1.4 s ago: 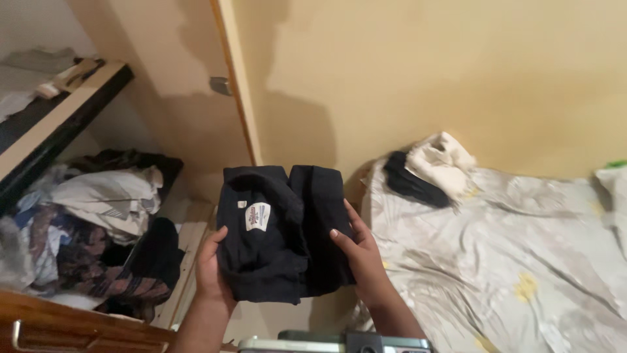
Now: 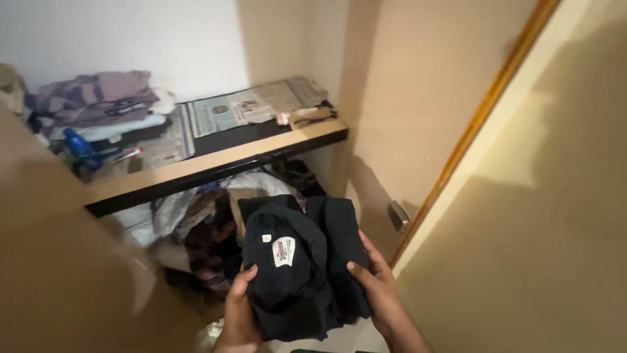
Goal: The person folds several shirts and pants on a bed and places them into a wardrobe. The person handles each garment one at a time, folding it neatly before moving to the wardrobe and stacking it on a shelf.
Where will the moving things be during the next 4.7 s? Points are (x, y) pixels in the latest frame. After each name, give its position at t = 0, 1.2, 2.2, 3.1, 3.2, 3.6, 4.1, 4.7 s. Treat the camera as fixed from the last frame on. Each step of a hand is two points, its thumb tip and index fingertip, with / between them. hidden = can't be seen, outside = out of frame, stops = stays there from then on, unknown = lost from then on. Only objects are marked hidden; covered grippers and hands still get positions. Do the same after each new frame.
folded black shirt: (302, 265) (250, 123) (226, 76) (223, 75) (223, 74) (228, 84) (221, 80) (217, 98)
left hand: (252, 267)/(269, 252) (208, 117)/(225, 115) (195, 73)/(198, 72) (195, 60)/(183, 51) (199, 60)/(191, 51) (212, 83)/(208, 78) (207, 80)/(200, 75) (196, 102)/(191, 96)
right hand: (350, 265)/(356, 234) (278, 120)/(288, 106) (249, 65)/(253, 54) (245, 76)/(243, 61) (241, 74)/(241, 60) (242, 83)/(245, 71) (244, 87)/(244, 73) (233, 102)/(229, 88)

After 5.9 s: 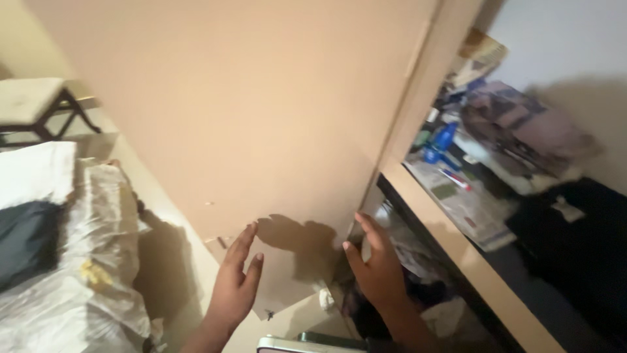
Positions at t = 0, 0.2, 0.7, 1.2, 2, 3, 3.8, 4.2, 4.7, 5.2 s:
left hand: (261, 257)/(255, 224) (214, 272)/(203, 237) (38, 318)/(24, 286) outside outside outside outside outside outside outside
right hand: (347, 243)/(358, 214) (288, 242)/(298, 209) (126, 271)/(136, 229) (18, 311)/(30, 260) outside outside outside outside outside outside

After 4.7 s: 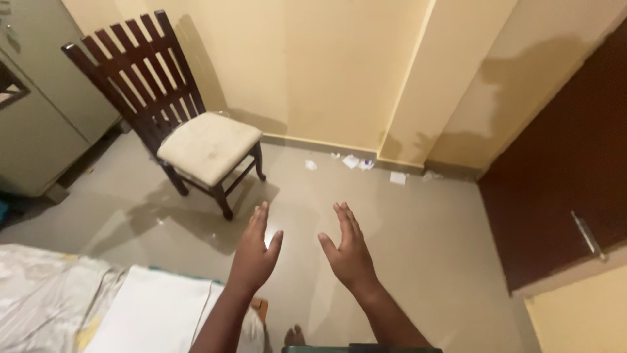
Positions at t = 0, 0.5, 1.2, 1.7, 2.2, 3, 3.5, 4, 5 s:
left hand: (281, 234)/(265, 203) (267, 160)/(255, 138) (224, 119)/(203, 108) (167, 122)/(139, 116) (86, 105)/(55, 101) outside outside outside outside
right hand: (322, 236)/(338, 206) (293, 158)/(306, 137) (240, 110)/(239, 93) (177, 109)/(168, 93) (100, 98)/(88, 86) outside outside outside outside

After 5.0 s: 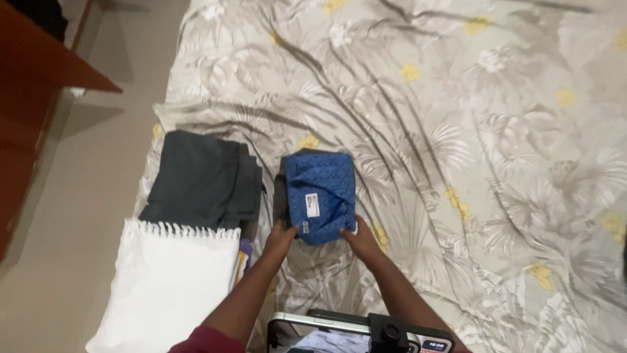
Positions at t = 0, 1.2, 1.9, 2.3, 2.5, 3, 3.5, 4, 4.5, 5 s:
folded blue patterned shirt: (321, 196) (328, 200) (308, 228) (275, 241) (248, 257) (183, 293) (102, 349) outside outside outside
left hand: (297, 224)/(280, 217) (298, 203)/(303, 198) (258, 268)/(286, 264) (207, 347)/(235, 324) outside outside outside outside outside outside
right hand: (340, 229)/(352, 213) (349, 210)/(349, 196) (353, 250)/(343, 233) (310, 267)/(301, 246) (281, 284)/(270, 263) (198, 334)/(186, 315) outside outside outside outside

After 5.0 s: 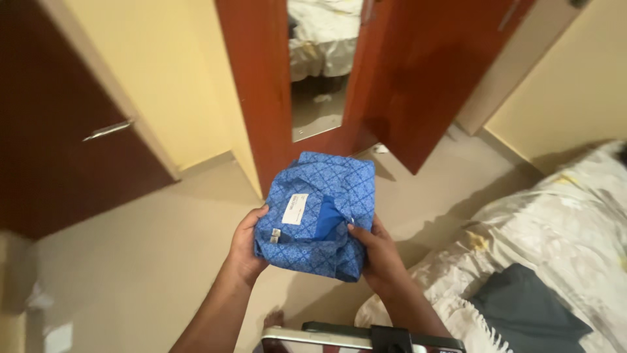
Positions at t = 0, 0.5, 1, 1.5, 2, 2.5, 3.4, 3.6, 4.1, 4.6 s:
folded blue patterned shirt: (317, 216) (329, 145) (366, 146) (439, 131) (491, 128) (531, 94) (608, 49) (597, 43) (555, 17) (517, 15)
left hand: (266, 207)/(286, 203) (288, 132)/(307, 125) (330, 128)/(349, 130) (402, 116)/(418, 107) (458, 106)/(470, 108) (500, 72)/(510, 77) (573, 33)/(580, 40) (572, 46)/(556, 45) (535, 29)/(522, 20) (491, 34)/(474, 33)
right hand: (352, 227)/(351, 205) (358, 158)/(361, 144) (395, 167)/(400, 155) (465, 151)/(468, 140) (515, 152)/(517, 148) (558, 111)/(563, 112) (619, 70)/(609, 70) (615, 51)/(608, 52) (621, 5)/(589, 11) outside

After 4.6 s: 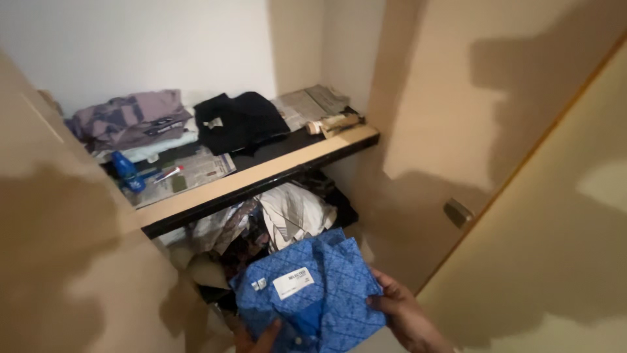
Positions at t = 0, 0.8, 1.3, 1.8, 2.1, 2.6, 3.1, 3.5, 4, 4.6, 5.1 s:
folded blue patterned shirt: (309, 294) (286, 191) (254, 131) (225, 98) (214, 89) (208, 87) (210, 95) (208, 95) (204, 84) (205, 89) (205, 89)
left hand: (277, 314)/(261, 296) (242, 188)/(251, 182) (220, 128)/(224, 125) (194, 99)/(199, 99) (188, 88)/(195, 88) (185, 84)/(186, 84) (187, 93)/(186, 97) (187, 94)/(182, 99) (187, 90)/(179, 89) (194, 97)/(184, 96) (199, 101)/(187, 94)
right hand: (368, 304)/(358, 270) (328, 188)/(321, 168) (286, 127)/(281, 114) (253, 92)/(247, 80) (240, 78)/(233, 70) (230, 83)/(225, 74) (230, 91)/(228, 85) (230, 93)/(226, 88) (225, 85)/(226, 77) (233, 96)/(238, 83) (231, 103)/(236, 89)

